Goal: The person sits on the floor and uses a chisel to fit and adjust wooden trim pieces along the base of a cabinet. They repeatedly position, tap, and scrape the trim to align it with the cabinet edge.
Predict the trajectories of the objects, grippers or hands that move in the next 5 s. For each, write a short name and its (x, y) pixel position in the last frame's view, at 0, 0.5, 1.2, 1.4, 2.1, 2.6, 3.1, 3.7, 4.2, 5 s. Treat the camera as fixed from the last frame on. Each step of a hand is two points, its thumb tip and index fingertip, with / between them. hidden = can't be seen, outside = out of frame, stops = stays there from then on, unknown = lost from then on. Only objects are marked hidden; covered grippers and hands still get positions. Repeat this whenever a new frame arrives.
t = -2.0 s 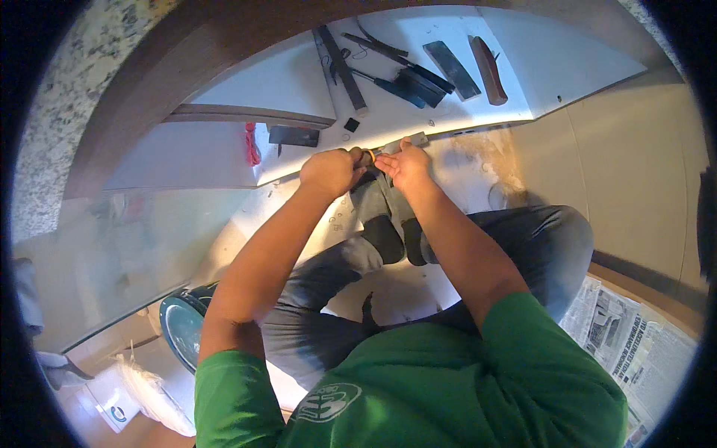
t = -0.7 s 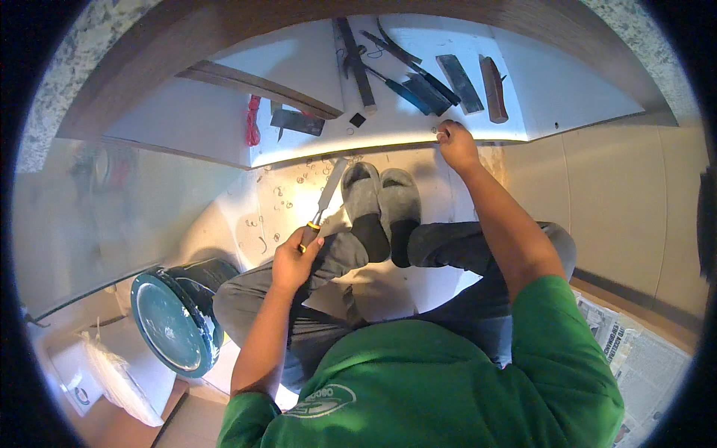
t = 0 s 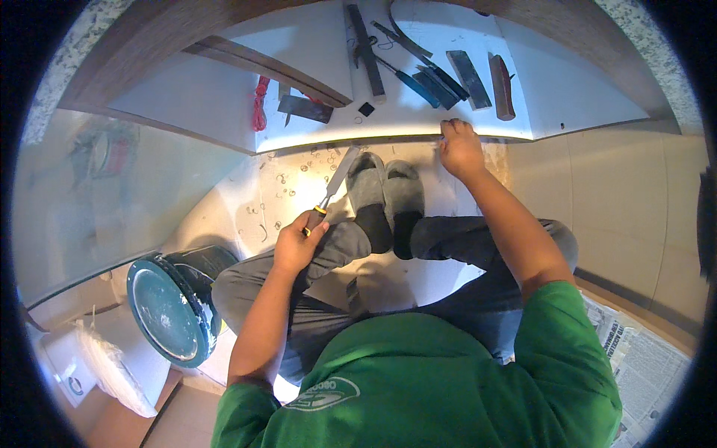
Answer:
chisel with black and yellow handle: (323, 205) (323, 205) (316, 200) (312, 197) (305, 198) (328, 224) (316, 221) (317, 218) (312, 219) (317, 223)
left hand: (326, 225)/(316, 217) (325, 225)/(317, 218) (321, 219)/(313, 213) (317, 216)/(311, 210) (314, 219)/(313, 220) (337, 245)/(334, 250) (327, 236)/(323, 248) (328, 234)/(324, 243) (325, 237)/(321, 240) (326, 240)/(323, 250)
right hand: (443, 142)/(443, 132) (419, 161)/(409, 132) (376, 167)/(360, 135) (375, 167)/(357, 138) (456, 255)/(462, 252) (579, 221)/(573, 221) (574, 218)/(566, 216) (552, 212)/(554, 208) (423, 151)/(428, 146) (414, 169)/(411, 164)

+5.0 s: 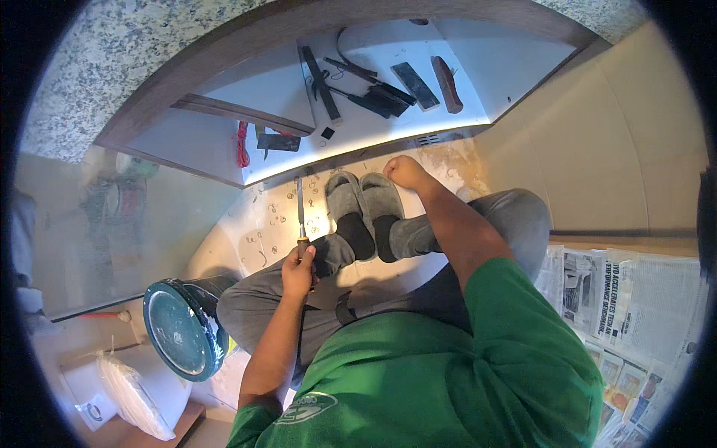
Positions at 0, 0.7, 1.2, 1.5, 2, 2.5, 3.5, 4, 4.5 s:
chisel with black and yellow handle: (303, 233) (302, 227) (302, 226) (315, 219) (423, 164) (426, 167) (421, 162) stops
left hand: (312, 247)/(312, 257) (312, 241)/(312, 248) (313, 241)/(311, 247) (327, 241)/(318, 234) (406, 208)/(401, 187) (374, 173)/(371, 139) (337, 190)/(315, 157) (356, 182)/(349, 147) (349, 183)/(342, 150)
right hand: (389, 176)/(387, 172) (417, 163)/(421, 160) (401, 212)/(413, 210) (380, 216)/(383, 206) (411, 144)/(409, 160) (407, 153)/(412, 161) (406, 153)/(411, 162) (403, 157)/(409, 165) (402, 158)/(409, 166)

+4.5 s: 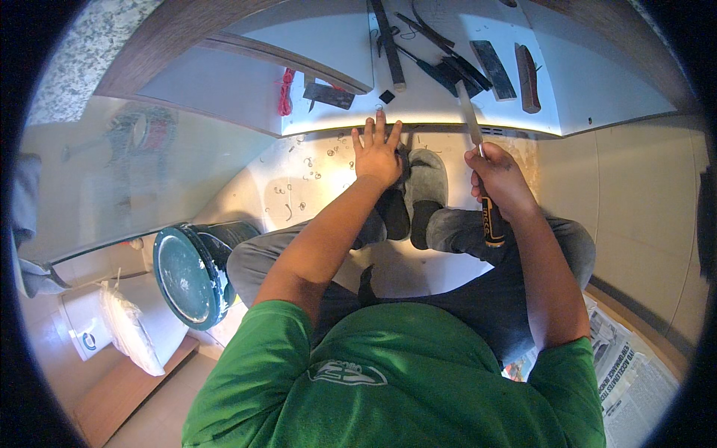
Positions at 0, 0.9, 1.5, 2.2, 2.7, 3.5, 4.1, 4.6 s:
chisel with black and yellow handle: (483, 166) (480, 165) (479, 163) (496, 133) (499, 141) (492, 134) (483, 131) (480, 128)
left hand: (397, 158)/(397, 122) (406, 155)/(410, 120) (347, 173)/(342, 153) (402, 227)/(371, 195) stops
right hand: (466, 154)/(470, 164) (464, 157)/(467, 166) (463, 157)/(464, 155) (501, 141)/(475, 121) (487, 137)/(486, 134) (470, 136)/(455, 121) (460, 133)/(447, 120) (455, 130)/(442, 117)

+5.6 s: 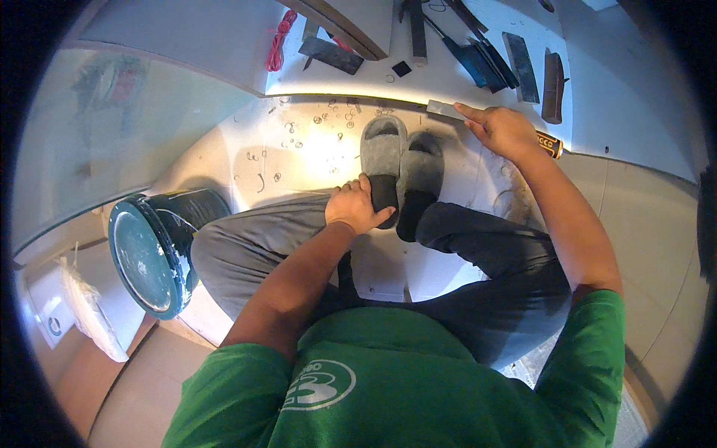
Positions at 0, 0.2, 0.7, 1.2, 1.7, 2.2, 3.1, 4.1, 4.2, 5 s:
chisel with black and yellow handle: (497, 127) (499, 128) (501, 127) (487, 122) (489, 129) (493, 130) (494, 127) (490, 128) (488, 128) (484, 119)
right hand: (472, 124)/(460, 107) (472, 125)/(460, 107) (472, 124)/(459, 106) (461, 121)/(448, 103) (464, 124)/(453, 102) (464, 128)/(448, 110) (465, 124)/(450, 108) (454, 123)/(441, 108) (453, 124)/(440, 109) (449, 117)/(436, 103)

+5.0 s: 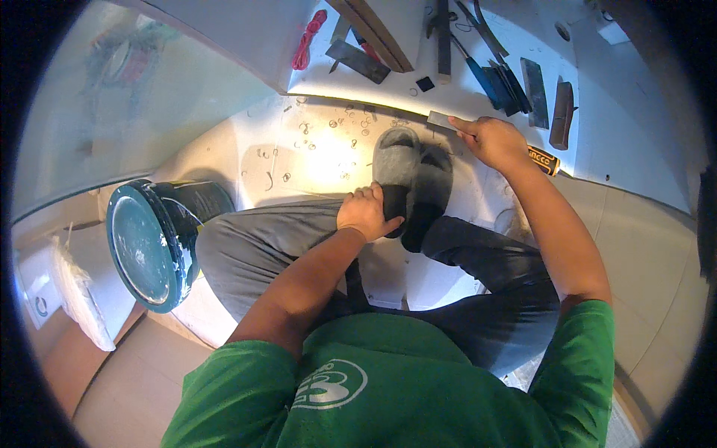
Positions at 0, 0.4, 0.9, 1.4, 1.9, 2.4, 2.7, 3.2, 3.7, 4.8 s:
chisel with black and yellow handle: (496, 140) (495, 140) (502, 145) (498, 142) (498, 142) (491, 141) (491, 140) (471, 137) (530, 199) (525, 196)
left hand: (399, 221)/(371, 184) (399, 221)/(370, 183) (399, 221)/(372, 184) (399, 220)/(371, 184) (398, 221)/(371, 183) (399, 220)/(371, 183) (399, 220)/(371, 184) (399, 220)/(372, 183) (417, 150)/(413, 108) (352, 138)/(341, 95)
right hand: (464, 134)/(452, 120) (463, 134)/(453, 120) (469, 138)/(460, 124) (466, 136)/(456, 120) (465, 137)/(455, 121) (459, 134)/(451, 119) (458, 135)/(447, 120) (437, 131)/(427, 115) (511, 188)/(507, 162) (515, 169)/(509, 148)

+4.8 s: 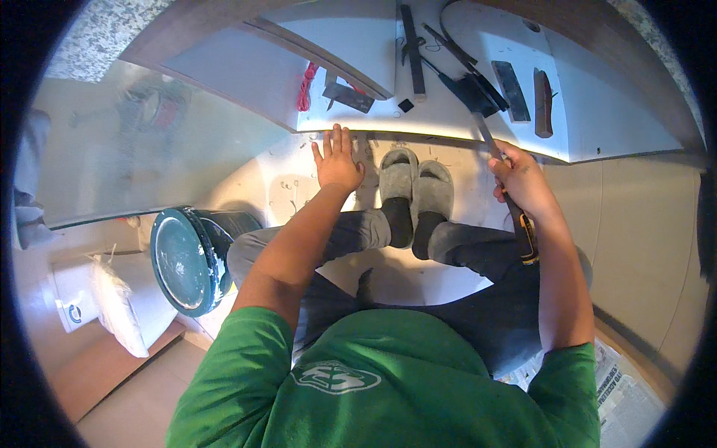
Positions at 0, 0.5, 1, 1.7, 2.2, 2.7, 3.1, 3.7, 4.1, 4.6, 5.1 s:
chisel with black and yellow handle: (509, 185) (505, 181) (499, 180) (459, 181) (442, 151) (446, 143) (450, 144) (447, 142) (452, 142) (442, 139) (435, 137)
left hand: (358, 164)/(343, 128) (387, 165)/(385, 128) (408, 147)/(394, 133) (400, 136)/(404, 144) (326, 166)/(319, 169) (451, 165)/(453, 134) (452, 153)/(448, 147) (451, 144)/(448, 142) (451, 148)/(451, 143) (445, 146)/(445, 140) (440, 143)/(439, 139)
right hand: (491, 161)/(485, 145) (486, 164)/(481, 143) (475, 172)/(471, 150) (472, 219)/(478, 205) (469, 188)/(471, 172) (472, 160)/(484, 158) (471, 152)/(485, 155) (468, 148)/(483, 151) (470, 148)/(484, 149) (464, 145)/(480, 147) (458, 144)/(474, 146)

